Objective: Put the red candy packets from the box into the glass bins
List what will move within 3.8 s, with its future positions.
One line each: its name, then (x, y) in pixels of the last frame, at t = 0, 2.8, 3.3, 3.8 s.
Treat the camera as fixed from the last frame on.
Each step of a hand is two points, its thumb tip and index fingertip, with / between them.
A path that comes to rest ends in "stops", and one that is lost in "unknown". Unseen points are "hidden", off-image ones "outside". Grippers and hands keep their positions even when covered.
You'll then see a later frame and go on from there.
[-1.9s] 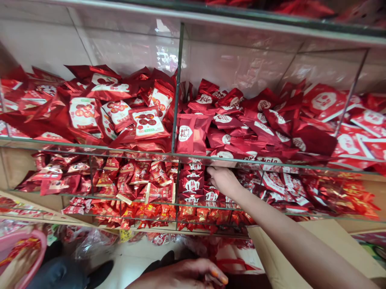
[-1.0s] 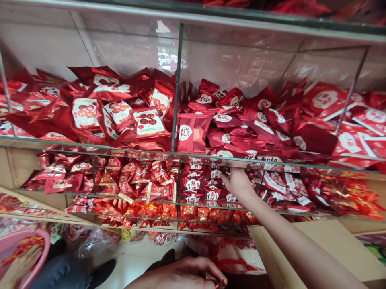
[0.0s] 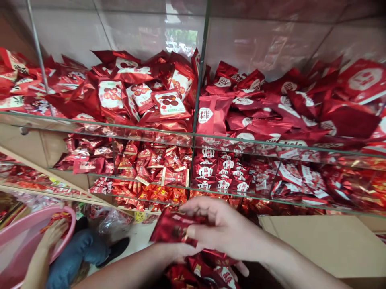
bunch of red candy packets: (199, 273) (205, 263) stops
left hand: (224, 226)/(225, 233) (223, 245)/(234, 239) (221, 247)/(232, 243) (217, 249)/(230, 250)
right hand: (187, 234)/(176, 218) (229, 145)/(230, 140) unknown

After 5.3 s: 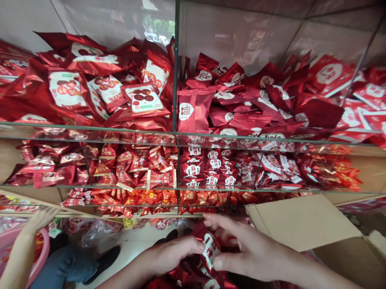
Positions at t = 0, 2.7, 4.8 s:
red candy packet with white label: (209, 249) (218, 233) hidden
left hand: (202, 248)/(215, 268) (211, 269)/(223, 235) unknown
right hand: (218, 264)/(203, 220) (219, 267)/(207, 247) (220, 162)/(213, 161)

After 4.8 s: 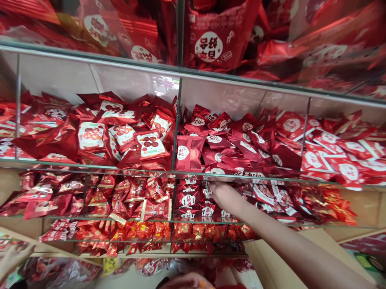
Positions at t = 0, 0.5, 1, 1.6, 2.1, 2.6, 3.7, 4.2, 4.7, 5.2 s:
red candy packet with white label: hidden hidden hidden outside (210, 285) outside (216, 194) (223, 197) stops
red candy packet with white label: hidden hidden hidden hidden hidden hidden (184, 276) (191, 281) (200, 286) (203, 285)
right hand: (217, 191)/(211, 190) (211, 189)/(204, 184) (210, 249)/(206, 245) outside outside/(213, 276) outside/(214, 275) (211, 194)/(211, 190) (199, 278)/(187, 265) (205, 268)/(208, 269) (206, 280)/(203, 268)

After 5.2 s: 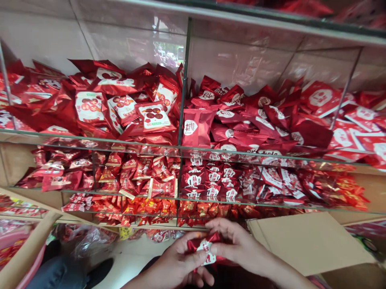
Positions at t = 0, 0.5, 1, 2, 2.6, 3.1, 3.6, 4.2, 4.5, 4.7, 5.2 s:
red candy packet with white label: hidden hidden hidden hidden (196, 242) (197, 229) (200, 247) (197, 233) (198, 231) (199, 231) (202, 229)
left hand: (209, 253)/(207, 241) (208, 249)/(206, 244) (205, 248)/(204, 247) (205, 241)/(209, 244) (187, 225)/(193, 221) (190, 228)/(187, 212) (204, 241)/(203, 241) (198, 223)/(197, 223) (193, 219)/(193, 222) (192, 218)/(192, 221) (194, 217)/(190, 219)
right hand: (209, 248)/(207, 238) (243, 173)/(235, 170) (234, 172)/(229, 171) outside (201, 232)/(198, 237) (201, 236)/(208, 234) (204, 244)/(210, 236) (200, 240)/(203, 233) (205, 230)/(211, 236) (208, 233)/(211, 238) (217, 228)/(219, 239)

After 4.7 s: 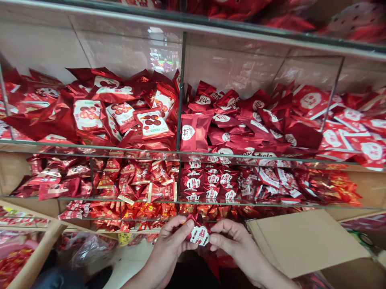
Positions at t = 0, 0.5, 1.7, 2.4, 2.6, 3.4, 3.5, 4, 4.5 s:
red candy packet with white label: (200, 234) (203, 232) (206, 233) (222, 180) (222, 181) hidden hidden hidden hidden
red candy packet with white label: hidden hidden hidden (193, 236) (194, 237) (205, 226) (208, 234) (216, 229) hidden
left hand: (192, 221)/(193, 224) (194, 220)/(191, 223) (197, 224)/(197, 228) (193, 229)/(188, 236) (195, 230)/(191, 238) (201, 217)/(199, 221) (204, 219)/(202, 222) (206, 235)/(205, 229) (187, 246)/(188, 249)
right hand: (209, 236)/(211, 240) (218, 231)/(220, 241) (215, 230)/(213, 234) (217, 179)/(216, 178) (218, 180)/(216, 179) (209, 227)/(208, 220) (206, 229)/(204, 220) (220, 221)/(212, 217) (235, 178)/(231, 181)

